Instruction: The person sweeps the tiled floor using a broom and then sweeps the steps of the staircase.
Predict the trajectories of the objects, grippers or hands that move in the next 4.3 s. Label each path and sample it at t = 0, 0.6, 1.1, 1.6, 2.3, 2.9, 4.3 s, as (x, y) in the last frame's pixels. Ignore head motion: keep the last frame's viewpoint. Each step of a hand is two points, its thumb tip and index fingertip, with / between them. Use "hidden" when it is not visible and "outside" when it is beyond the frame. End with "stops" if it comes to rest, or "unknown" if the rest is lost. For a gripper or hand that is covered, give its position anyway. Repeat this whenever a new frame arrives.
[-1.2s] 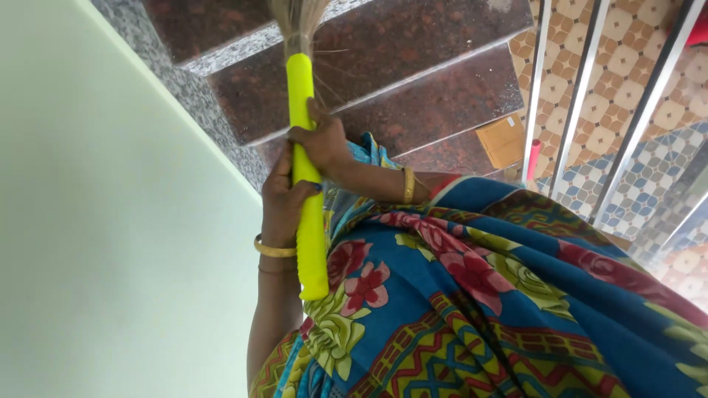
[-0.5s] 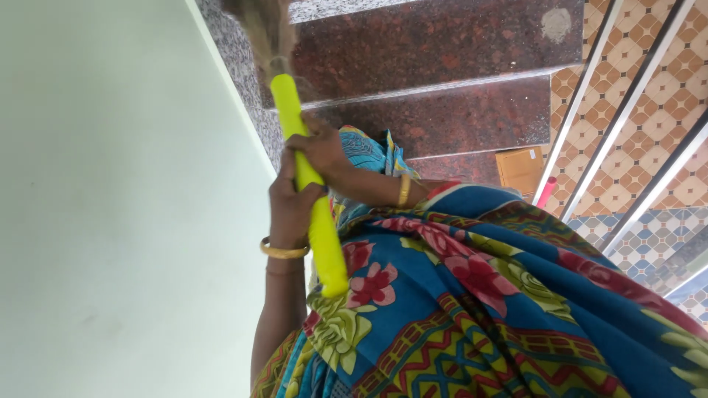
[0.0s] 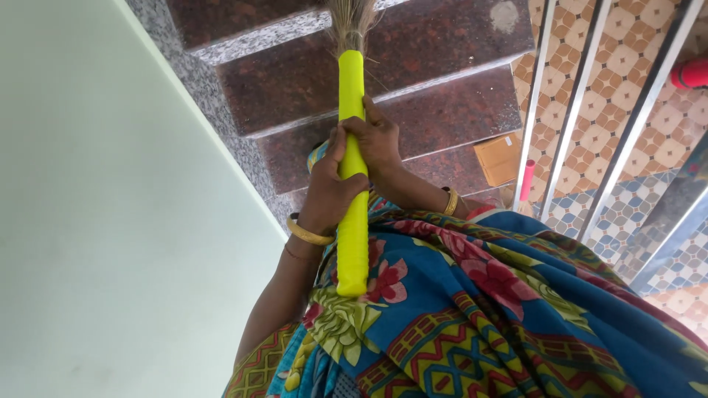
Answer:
grass broom with neon yellow handle: (352, 102) (301, 107) (255, 97) (293, 1) outside (353, 19) (380, 25)
left hand: (363, 177)/(339, 121) (314, 177)/(300, 128) (255, 191)/(241, 130) (282, 105)/(276, 37) (378, 84)/(365, 36) (351, 89)/(340, 52) (371, 110)/(364, 65)
right hand: (347, 122)/(362, 99) (304, 124)/(322, 105) (257, 127)/(282, 101) (287, 36)/(320, 16) (359, 42)/(382, 16) (335, 56)/(356, 29) (361, 60)/(384, 32)

